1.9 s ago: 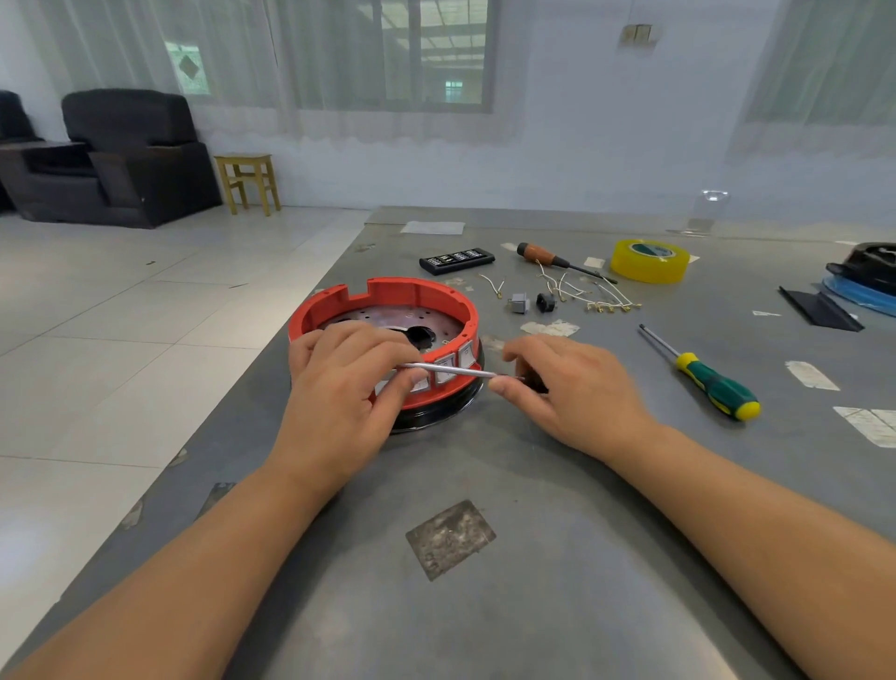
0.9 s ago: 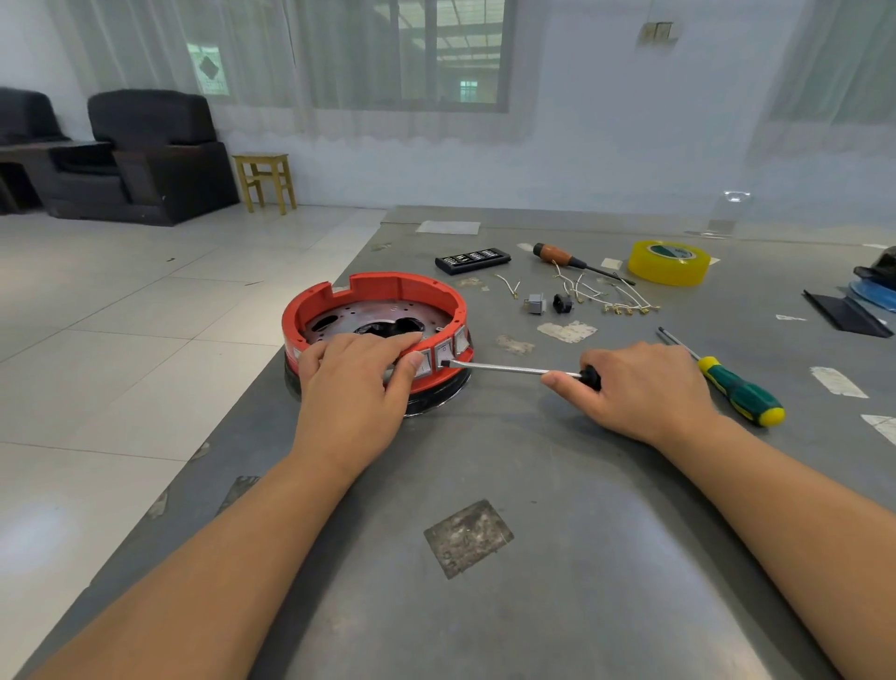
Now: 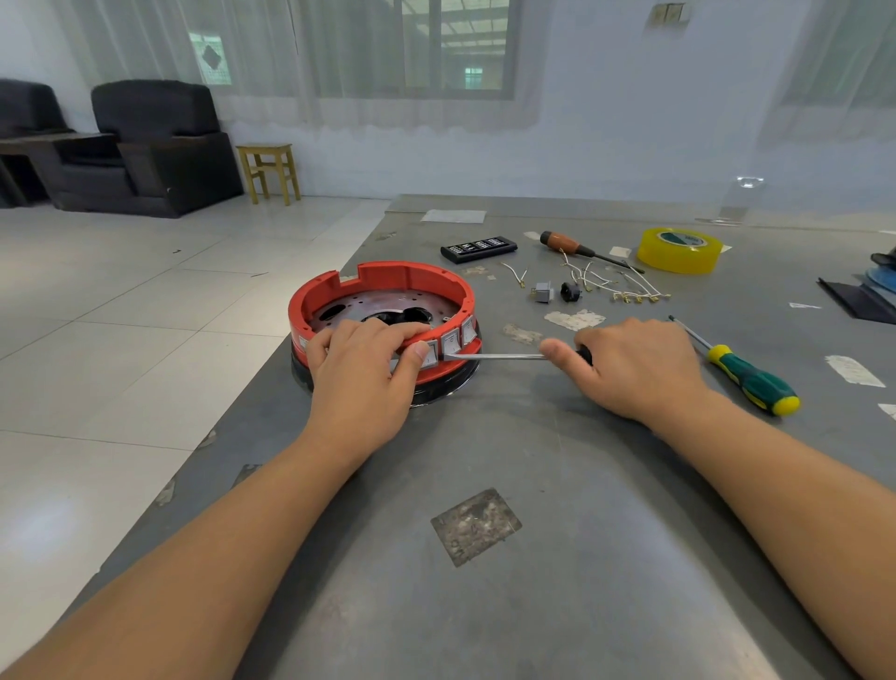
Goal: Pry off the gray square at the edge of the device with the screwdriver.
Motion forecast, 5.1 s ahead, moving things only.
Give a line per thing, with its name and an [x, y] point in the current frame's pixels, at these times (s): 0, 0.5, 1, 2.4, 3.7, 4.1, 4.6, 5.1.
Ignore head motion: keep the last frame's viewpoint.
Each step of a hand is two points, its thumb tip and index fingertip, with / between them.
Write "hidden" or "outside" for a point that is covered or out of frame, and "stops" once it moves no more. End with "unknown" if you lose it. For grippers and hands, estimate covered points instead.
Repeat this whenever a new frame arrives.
teal-handled flathead screwdriver: [580, 356] [540, 338] [533, 335] [531, 348] [557, 353] [547, 346] [518, 333] [557, 343]
round red and black device: [385, 328] [395, 332] [393, 331] [399, 335] stops
left hand: [414, 337]/[424, 322] [417, 343]/[430, 331] [417, 343]/[428, 324] [420, 354]/[428, 349] [415, 357]/[424, 355] [412, 358]/[422, 354] [414, 358]/[422, 358] [415, 360]/[430, 347]
right hand: [542, 345]/[601, 365] [551, 299]/[573, 339] [542, 293]/[563, 334] [546, 293]/[566, 336] [571, 293]/[607, 353] [555, 292]/[588, 346] [526, 282]/[551, 330] [563, 313]/[598, 363]

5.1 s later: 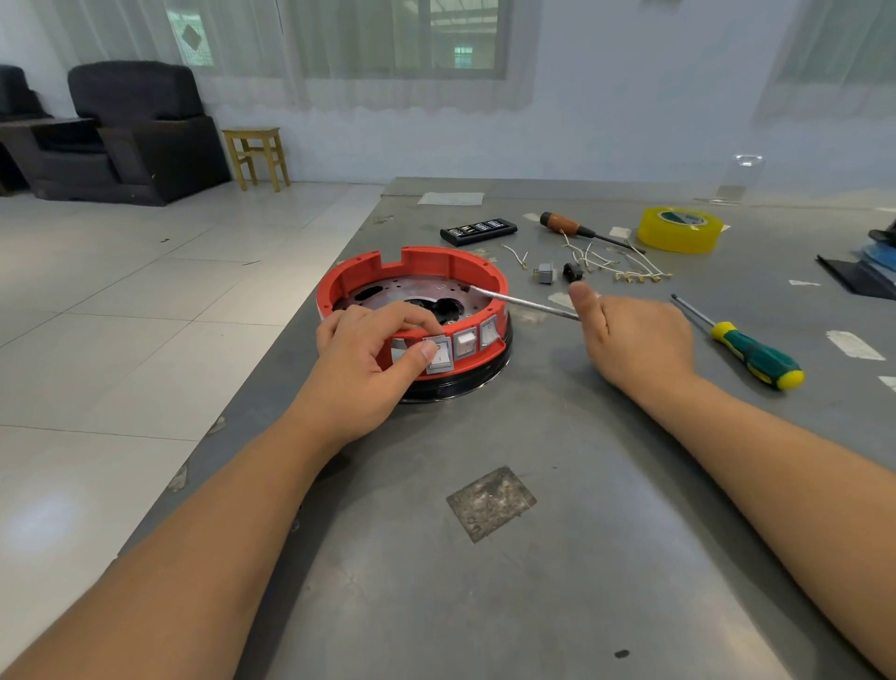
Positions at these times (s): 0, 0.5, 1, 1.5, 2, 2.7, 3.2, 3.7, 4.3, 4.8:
teal-handled flathead screwdriver: [577, 317] [637, 335] stops
gray square switch: [438, 353] [438, 353] [438, 353] [442, 353] [459, 343] [484, 320] [531, 254] [510, 269] stops
left hand: [426, 340]/[441, 327] [424, 337]/[441, 330] [428, 338]/[442, 331] [439, 338]/[416, 315] [416, 318]/[435, 304] [452, 336]/[453, 308] [463, 340]/[456, 320] [464, 339]/[455, 321] [457, 350]/[457, 331] [460, 349]/[461, 319]
right hand: [571, 291]/[605, 341] [612, 322]/[645, 335] [581, 325]/[614, 306] [425, 372]/[427, 324] [451, 359]/[456, 317] [483, 332]/[490, 310] [522, 259]/[533, 252] [505, 271]/[516, 265] [561, 334]/[563, 308] [571, 336]/[583, 310]

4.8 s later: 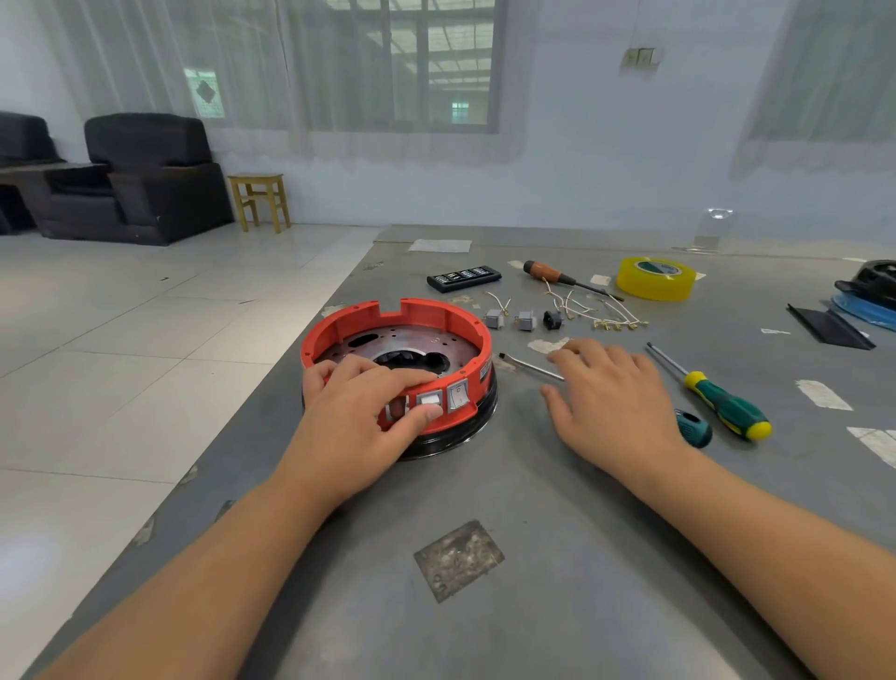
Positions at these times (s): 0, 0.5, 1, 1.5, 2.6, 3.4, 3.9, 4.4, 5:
teal-handled flathead screwdriver: [680, 423] [585, 390] [565, 359] [546, 394] [536, 398] [541, 397] [533, 379] [527, 368] [555, 413]
round red and black device: [399, 370] [398, 373] [398, 374] [386, 366] [370, 357] [373, 358] [382, 362] stops
left hand: [431, 401]/[435, 370] [411, 404]/[422, 373] [407, 392]/[421, 380] [379, 376]/[408, 361] [390, 370]/[403, 346] [393, 369]/[404, 358] [402, 376]/[411, 365] [404, 384]/[425, 366] [406, 381]/[422, 371]
right hand: [544, 386]/[557, 360] [585, 382]/[601, 388] [569, 360]/[580, 373] [543, 386]/[540, 395] [536, 399]/[542, 401] [524, 391]/[544, 399] [503, 383]/[546, 388] [500, 368]/[541, 377] [526, 409]/[583, 428]

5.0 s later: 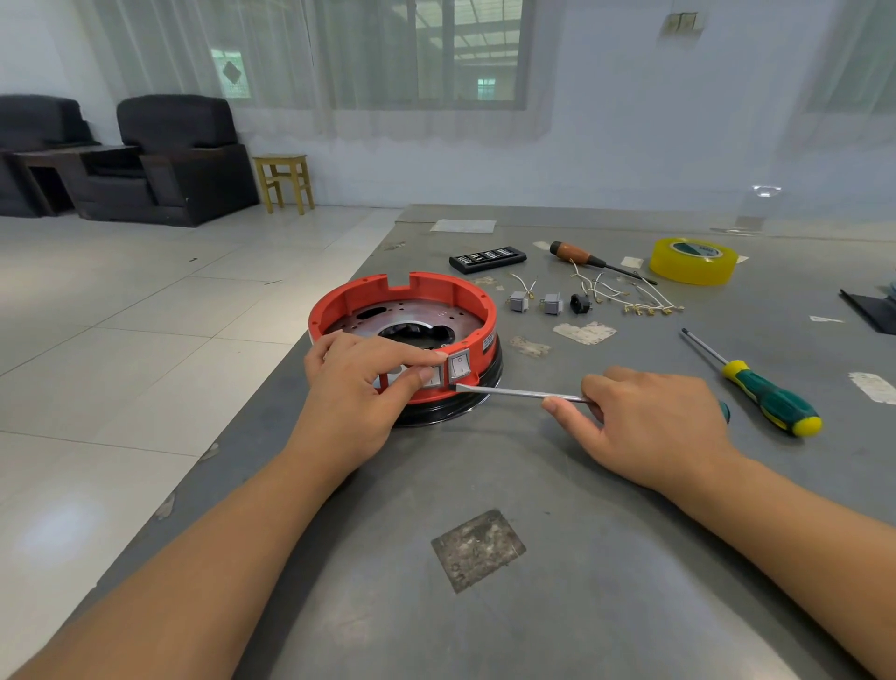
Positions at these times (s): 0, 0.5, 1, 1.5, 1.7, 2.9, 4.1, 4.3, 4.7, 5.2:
teal-handled flathead screwdriver: [585, 401] [574, 399] [569, 388] [543, 355] [541, 349] [575, 390] [532, 349] [537, 359] [579, 387] [562, 370]
left hand: [426, 363]/[443, 353] [424, 362]/[441, 355] [425, 359]/[441, 354] [424, 359]/[443, 355] [424, 360]/[443, 354] [409, 369]/[431, 351] [423, 365]/[436, 360] [421, 365]/[435, 356] [432, 385]/[431, 357] [431, 391]/[430, 365]
right hand: [552, 396]/[612, 418] [541, 401]/[598, 419] [538, 388]/[593, 401] [520, 360]/[559, 363] [519, 354]/[555, 355] [545, 389]/[603, 411] [512, 353]/[546, 353] [516, 362]/[554, 364] [554, 383]/[610, 412] [535, 365]/[582, 387]

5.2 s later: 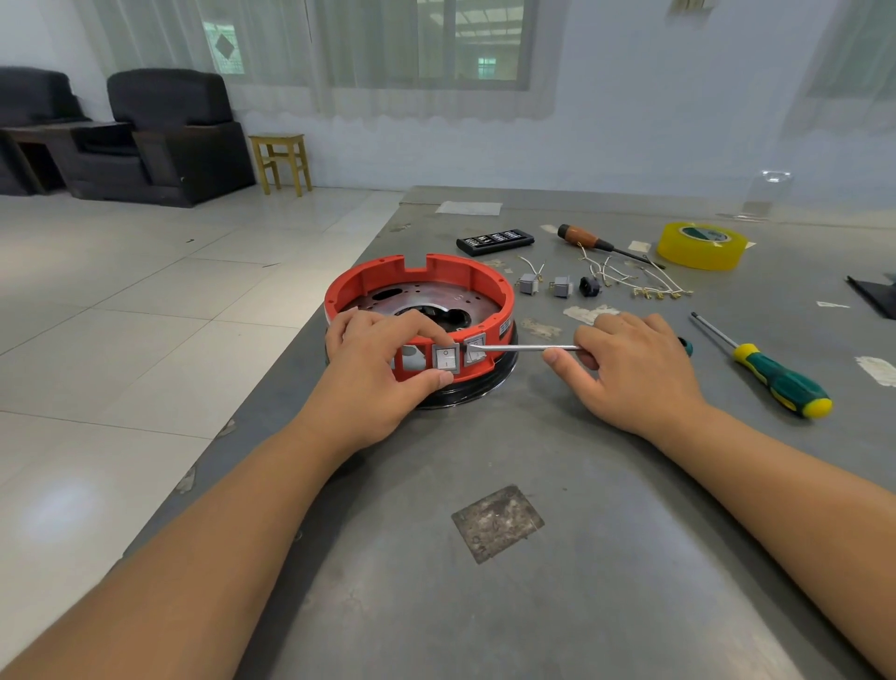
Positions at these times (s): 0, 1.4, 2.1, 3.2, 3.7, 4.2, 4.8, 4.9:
teal-handled flathead screwdriver: [581, 349] [611, 321] [623, 345] [538, 284] stops
round red and black device: [420, 325] [422, 323] [422, 322] [421, 324] [421, 322] [418, 322] [412, 312] [410, 309]
gray square switch: [445, 359] [448, 359] [448, 359] [456, 358] [475, 343] [488, 343] [510, 258] [496, 264]
left hand: [448, 370]/[449, 344] [451, 368]/[454, 321] [450, 371]/[454, 329] [445, 375]/[446, 316] [466, 357]/[454, 335] [468, 349]/[463, 323] [453, 334]/[459, 323] [452, 332]/[458, 323]
right hand: [551, 346]/[596, 368] [591, 314]/[622, 343] [623, 337]/[634, 346] [456, 369]/[461, 352] [481, 355]/[477, 325] [504, 356]/[510, 343] [510, 261]/[521, 254] [497, 266]/[505, 258]

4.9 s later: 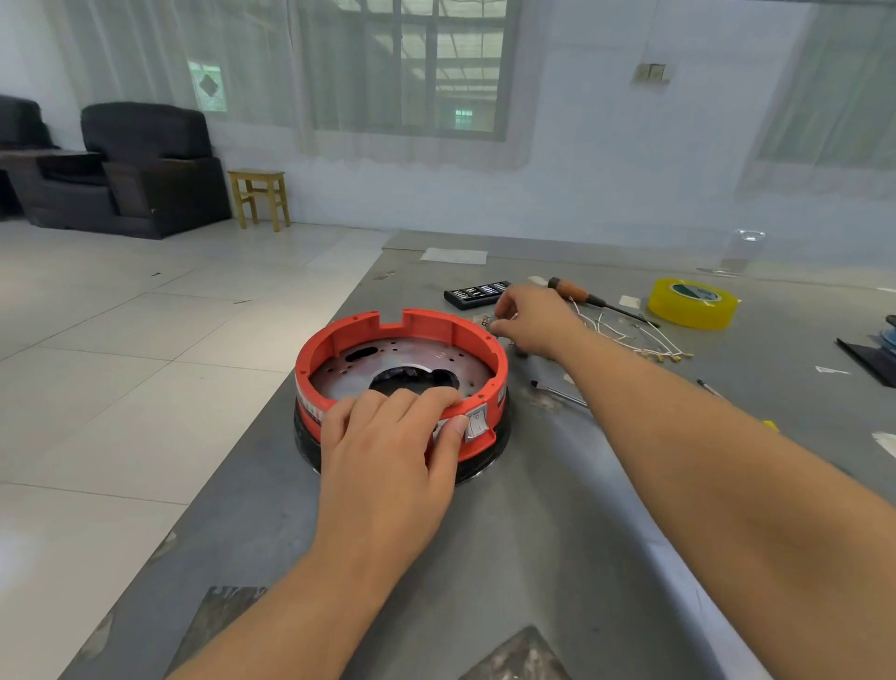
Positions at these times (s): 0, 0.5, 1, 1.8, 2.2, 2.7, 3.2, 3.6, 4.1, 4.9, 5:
teal-handled flathead screwdriver: [577, 401] [577, 401] [577, 401] [577, 401] [577, 401] [728, 440] [632, 522] [708, 527] [752, 530] [709, 530] [686, 508]
round red and black device: [402, 388] [402, 387] [402, 389] [413, 410] [411, 406] [411, 402] [420, 413] [418, 408] [410, 398] stops
gray square switch: [491, 324] [504, 341] [511, 344] [528, 352] stops
left hand: [451, 418]/[458, 404] [453, 418]/[456, 403] [463, 424]/[454, 401] [448, 441]/[448, 424] [429, 430]/[437, 402] [403, 416]/[412, 381] [433, 418]/[447, 433] [423, 420]/[437, 424] [419, 419]/[421, 390] [416, 416]/[436, 388] [416, 416]/[437, 388]
right hand: [492, 326]/[499, 317] [501, 341]/[505, 326] [511, 315]/[515, 302] [477, 418]/[462, 403] [609, 434]/[613, 389] [624, 390]/[618, 387] [548, 445]/[527, 423] [554, 431]/[586, 441] [590, 442]/[634, 447] [562, 440]/[625, 453] [568, 415]/[615, 442]

